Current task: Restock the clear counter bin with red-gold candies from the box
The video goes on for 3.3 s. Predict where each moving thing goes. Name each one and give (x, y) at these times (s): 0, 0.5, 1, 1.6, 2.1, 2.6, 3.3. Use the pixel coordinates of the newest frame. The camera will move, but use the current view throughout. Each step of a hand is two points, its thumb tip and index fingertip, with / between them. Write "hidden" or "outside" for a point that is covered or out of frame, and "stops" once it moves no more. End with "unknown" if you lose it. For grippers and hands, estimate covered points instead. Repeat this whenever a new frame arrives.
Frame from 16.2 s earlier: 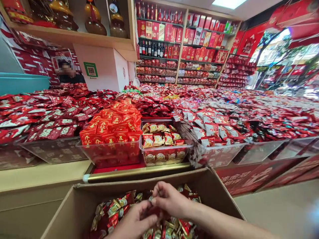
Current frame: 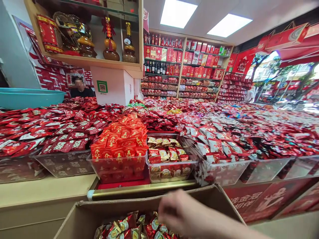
red-gold wrapped candy: hidden hidden outside (158, 217) (163, 218) (168, 210) (168, 155)

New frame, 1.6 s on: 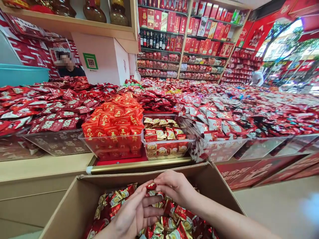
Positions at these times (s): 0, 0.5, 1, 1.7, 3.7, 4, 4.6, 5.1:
red-gold wrapped candy: (151, 189) (155, 190) (160, 183) (162, 134) (163, 137) stops
red-gold wrapped candy: hidden hidden hidden hidden (156, 201) (157, 191) (148, 199) (152, 186)
left hand: (147, 186)/(155, 187) (156, 198)/(148, 173) (153, 198)/(151, 178) (151, 201)/(153, 186) (159, 205)/(163, 190) (158, 200)/(161, 191) (152, 203)/(148, 178) (155, 198)/(150, 177)
right hand: (158, 190)/(153, 188) (156, 188)/(156, 182) (163, 180)/(162, 178) (165, 135)/(164, 135) (153, 193)/(155, 190) (160, 176)/(160, 183) (153, 201)/(153, 195) (157, 180)/(160, 181)

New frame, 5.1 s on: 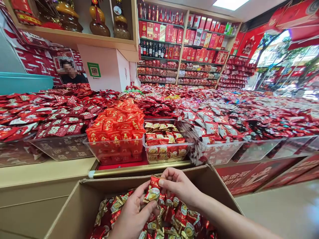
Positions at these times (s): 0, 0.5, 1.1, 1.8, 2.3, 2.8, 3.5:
red-gold wrapped candy: (154, 189) (177, 129) (177, 133) (174, 137) (181, 140) stops
red-white durian candy packet: hidden hidden hidden hidden (135, 218) (144, 209) (159, 195)
left hand: (157, 200)/(152, 180) (156, 203)/(155, 187) (156, 210)/(154, 187) (158, 220)/(158, 195) unknown
right hand: (158, 181)/(161, 183) (183, 127)/(180, 126) (178, 136)/(176, 135) (177, 138)/(174, 139) outside/(173, 233) unknown

